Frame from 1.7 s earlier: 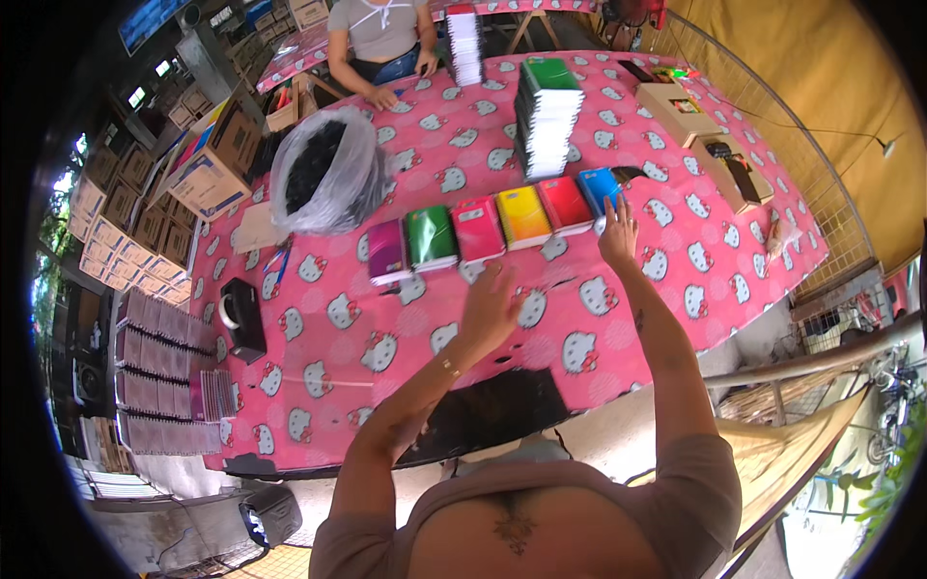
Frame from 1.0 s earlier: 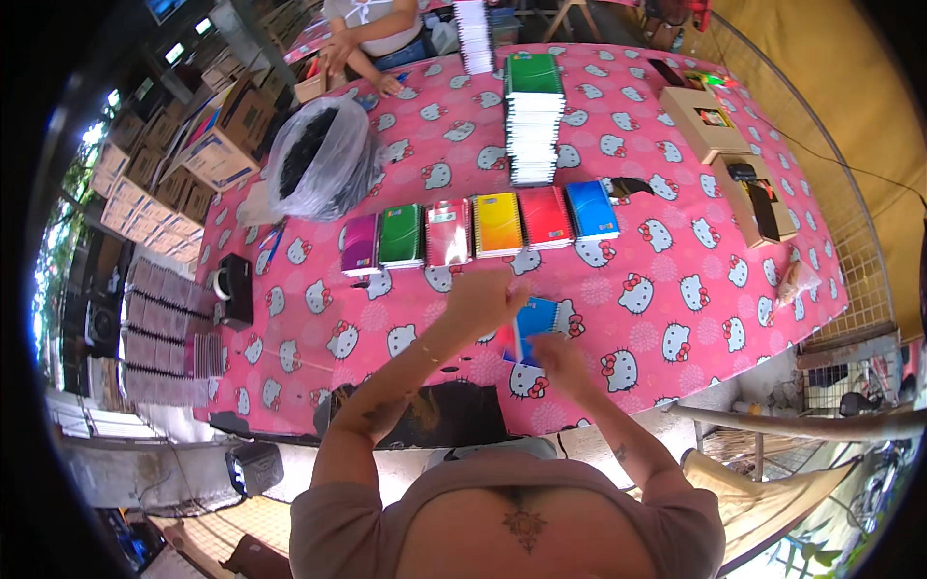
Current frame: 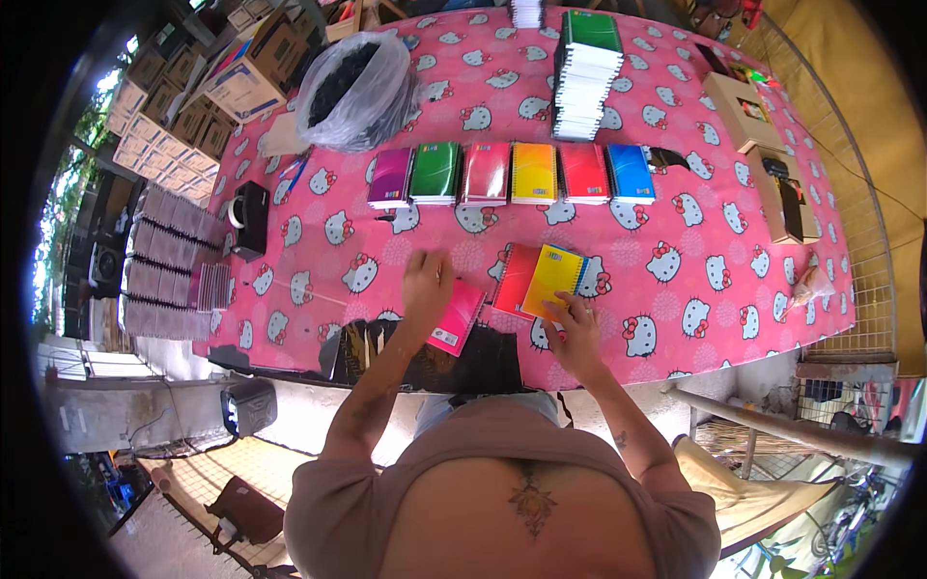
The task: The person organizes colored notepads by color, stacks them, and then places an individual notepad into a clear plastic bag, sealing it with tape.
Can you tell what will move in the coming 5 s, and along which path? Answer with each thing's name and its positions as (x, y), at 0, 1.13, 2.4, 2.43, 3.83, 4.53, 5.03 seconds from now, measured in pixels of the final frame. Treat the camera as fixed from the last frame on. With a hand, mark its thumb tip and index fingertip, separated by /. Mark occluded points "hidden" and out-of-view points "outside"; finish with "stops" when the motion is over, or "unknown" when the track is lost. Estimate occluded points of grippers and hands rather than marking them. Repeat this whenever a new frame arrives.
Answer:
yellow spiral notepad: (552, 282) (558, 308) hidden hidden hidden hidden hidden
pink spiral notepad: (455, 316) (529, 293) hidden hidden hidden hidden hidden
green spiral notepad: (435, 169) (511, 216) (559, 297) (559, 297) (559, 297) hidden hidden
blue spiral notepad: (630, 171) (630, 171) (633, 170) (634, 170) (561, 292) stops
pink spiral notepad: (487, 171) (487, 171) (487, 171) (487, 171) (482, 207) (526, 288) (526, 288)
left hand: (452, 265)/(449, 251) (481, 235)/(491, 210) (524, 295)/(525, 272) (511, 275)/(511, 252) (465, 181)/(472, 172) (391, 186)/(366, 173) (390, 190)/(389, 167)
right hand: (549, 325)/(549, 302) (525, 205)/(524, 196) (637, 194)/(638, 178) (637, 199)/(639, 184) (541, 215)/(540, 194) (587, 304)/(595, 290) (571, 299)/(580, 282)

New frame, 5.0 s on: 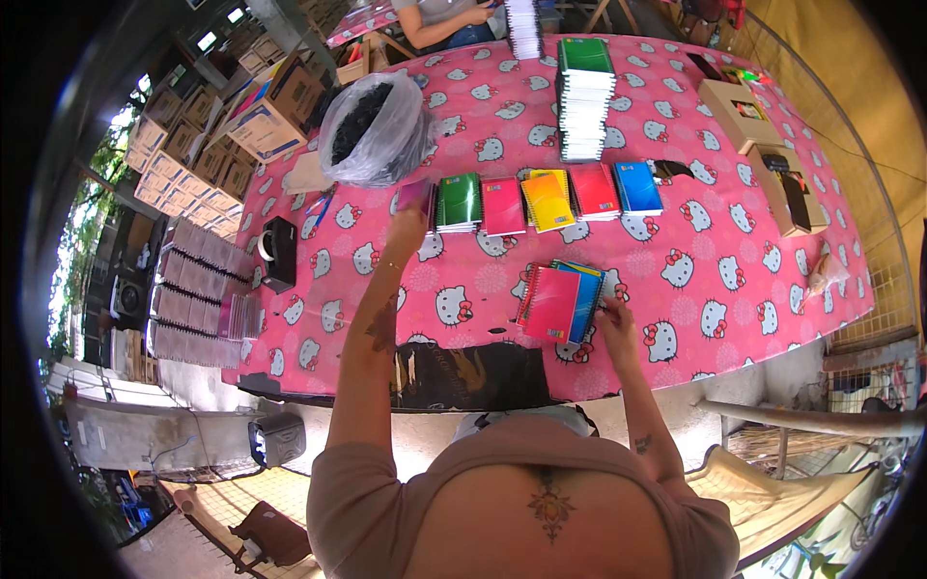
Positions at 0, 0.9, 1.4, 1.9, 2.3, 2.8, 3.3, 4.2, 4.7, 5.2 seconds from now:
purple spiral notepad: (414, 200) (520, 315) hidden hidden hidden hidden hidden hidden hidden hidden
bundle of assorted spiral notepads: hidden (527, 318) (458, 349) (462, 346) (466, 354) (413, 337) (350, 314) (361, 305) stops
left hand: (423, 217)/(421, 195) (486, 353)/(490, 319) (461, 366)/(447, 320) (467, 372)/(462, 319) (476, 391)/(462, 331) (412, 347)/(392, 309) (331, 302)/(344, 314) (336, 301)/(343, 308) (342, 363)/(344, 358) (344, 363)/(345, 355)
right hand: (597, 313)/(605, 297) (537, 305)/(534, 300) (447, 373)/(490, 316) (452, 370)/(478, 327) (458, 362)/(479, 326) (425, 354)/(438, 312) (410, 335)/(403, 290) (390, 310)/(399, 299) (398, 361)/(394, 353) (395, 361)/(392, 354)

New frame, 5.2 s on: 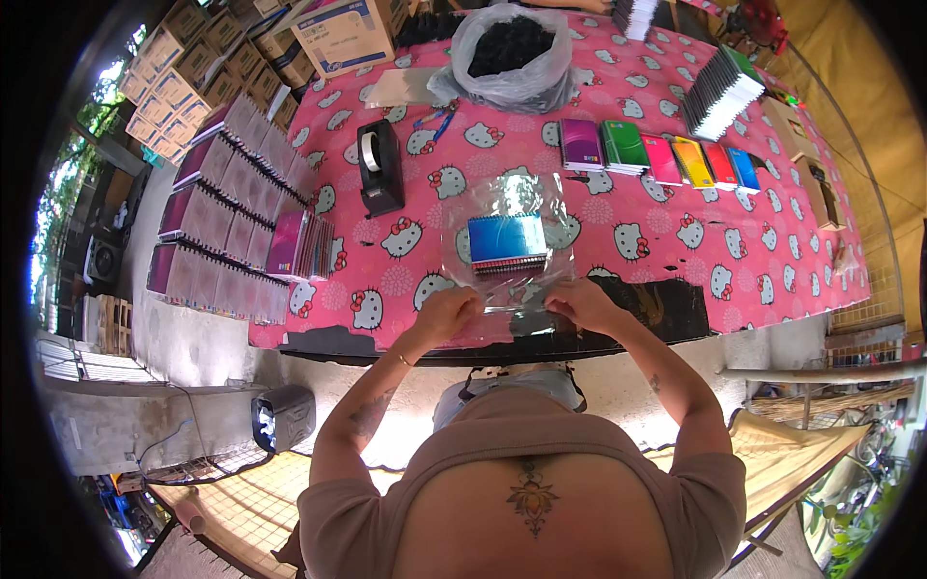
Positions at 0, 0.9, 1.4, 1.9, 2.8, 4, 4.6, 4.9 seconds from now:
clear plastic wrapper: (508, 261) (514, 222) (516, 222) (518, 224) (511, 227) (503, 231) (512, 227) (512, 233)
left hand: (475, 313)/(477, 303) (487, 190)/(482, 189) (497, 196)/(497, 186) (498, 188)/(501, 180) (506, 247)/(509, 242) (378, 195)/(381, 196) (508, 239)/(494, 247) (508, 260)/(489, 252)
right hand: (554, 306)/(550, 298) (499, 284)/(499, 255) (500, 285)/(496, 256) (503, 284)/(497, 255) (511, 272)/(513, 241) (525, 269)/(524, 247) (521, 271)/(520, 250) (513, 263)/(510, 234)

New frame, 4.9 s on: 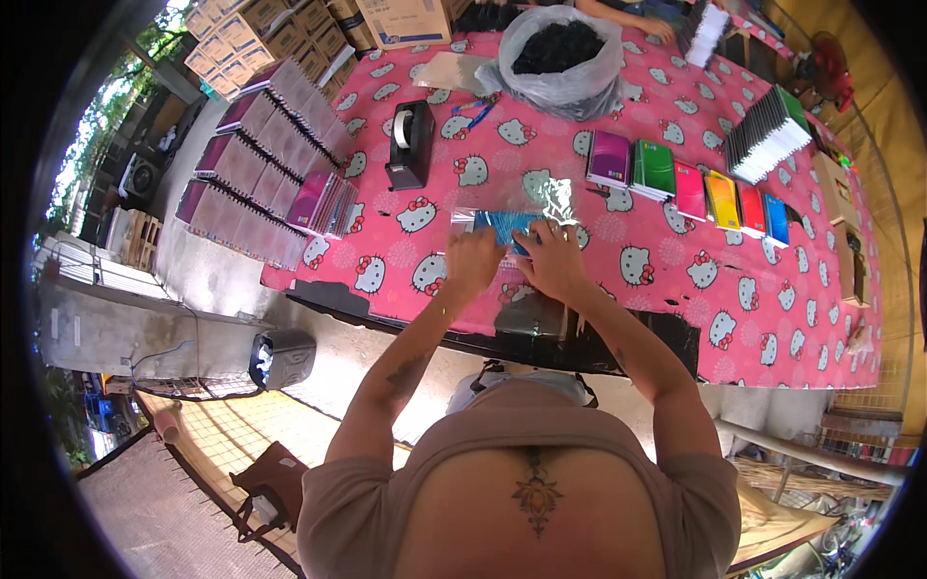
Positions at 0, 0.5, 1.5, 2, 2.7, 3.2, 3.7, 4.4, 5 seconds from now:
bundle of assorted spiral notepads: (510, 234) (503, 238) (498, 224) (491, 233) (505, 240) (507, 240) (505, 244) (507, 237) (513, 239)
clear plastic wrapper: (513, 229) (504, 229) (498, 217) (492, 222) (512, 224) stops
left hand: (513, 254)/(497, 243) (472, 228)/(475, 212) (405, 164)/(409, 166) (464, 211)/(474, 197) (513, 209)/(521, 184) (498, 213)/(509, 192) (498, 231)/(501, 216) (412, 157)/(397, 153) (411, 171)/(404, 173)
right hand: (516, 258)/(520, 230) (541, 183)/(534, 180) (473, 232)/(476, 206) (476, 234)/(480, 208) (511, 257)/(506, 224) (515, 211)/(509, 190) (519, 237)/(516, 214) (522, 216)/(538, 198) (524, 217)/(536, 201)

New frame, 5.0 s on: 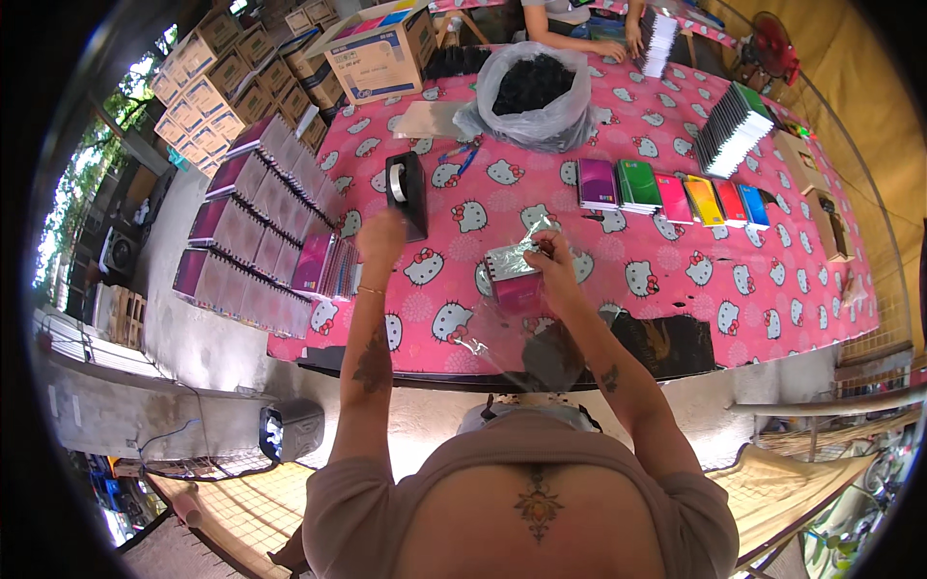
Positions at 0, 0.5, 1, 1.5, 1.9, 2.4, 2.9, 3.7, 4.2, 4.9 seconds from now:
bundle of assorted spiral notepads: (516, 278) (503, 279) (505, 272) (520, 291) (525, 283) (515, 293) (512, 293) (516, 295) (514, 303) (518, 295)
clear plastic wrapper: (517, 265) (505, 264) (510, 260) (520, 280) (524, 269) (512, 282) stops
left hand: (399, 229)/(392, 233) (493, 252)/(491, 250) (509, 267)/(484, 235) (497, 286)/(491, 263) (384, 213)/(383, 213) (423, 253)/(424, 242) (481, 283)/(488, 275) (497, 282)/(501, 260) (508, 299)/(504, 283) (392, 213)/(393, 217)
right hand: (523, 255)/(530, 237) (517, 252)/(523, 233) (520, 301)/(522, 293) (528, 285)/(524, 263) (486, 308)/(485, 283) (495, 309)/(491, 284) (530, 302)/(531, 264) (512, 279)/(508, 251) (523, 298)/(520, 263) (524, 287)/(518, 258)

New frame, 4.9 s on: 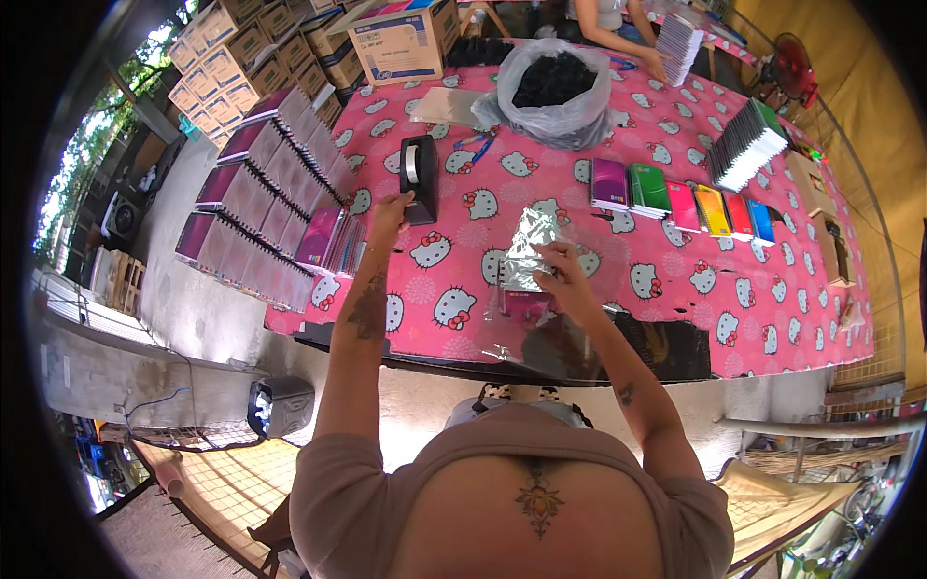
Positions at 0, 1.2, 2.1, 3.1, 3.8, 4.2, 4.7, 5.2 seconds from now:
bundle of assorted spiral notepads: (527, 285) (532, 278) (312, 235) stops
clear plastic wrapper: (527, 269) (535, 270) (315, 233) stops
blue spiral notepad: (760, 220) (760, 220) (760, 220) (789, 223) (773, 277) (773, 277) (737, 297) (715, 302)
red spiral notepad: (737, 214) (737, 214) (737, 214) (745, 206) (733, 267) (702, 283) (711, 279) (698, 302)
yellow spiral notepad: (711, 210) (711, 210) (711, 210) (711, 210) (711, 210) (718, 211) (727, 214) (730, 220)
left hand: (409, 194)/(409, 197) (524, 300)/(519, 265) (479, 276)/(462, 240) (735, 234)/(743, 225) (703, 288)/(705, 272) (686, 314)/(693, 290) (702, 286)/(703, 274) (654, 204)/(653, 189)
right hand: (534, 278)/(531, 249) (553, 270)/(558, 250) (527, 302)/(550, 264) (769, 242)/(775, 229) (727, 282)/(733, 264) (707, 239)/(709, 220) (712, 301)/(716, 284) (729, 246)/(729, 232)

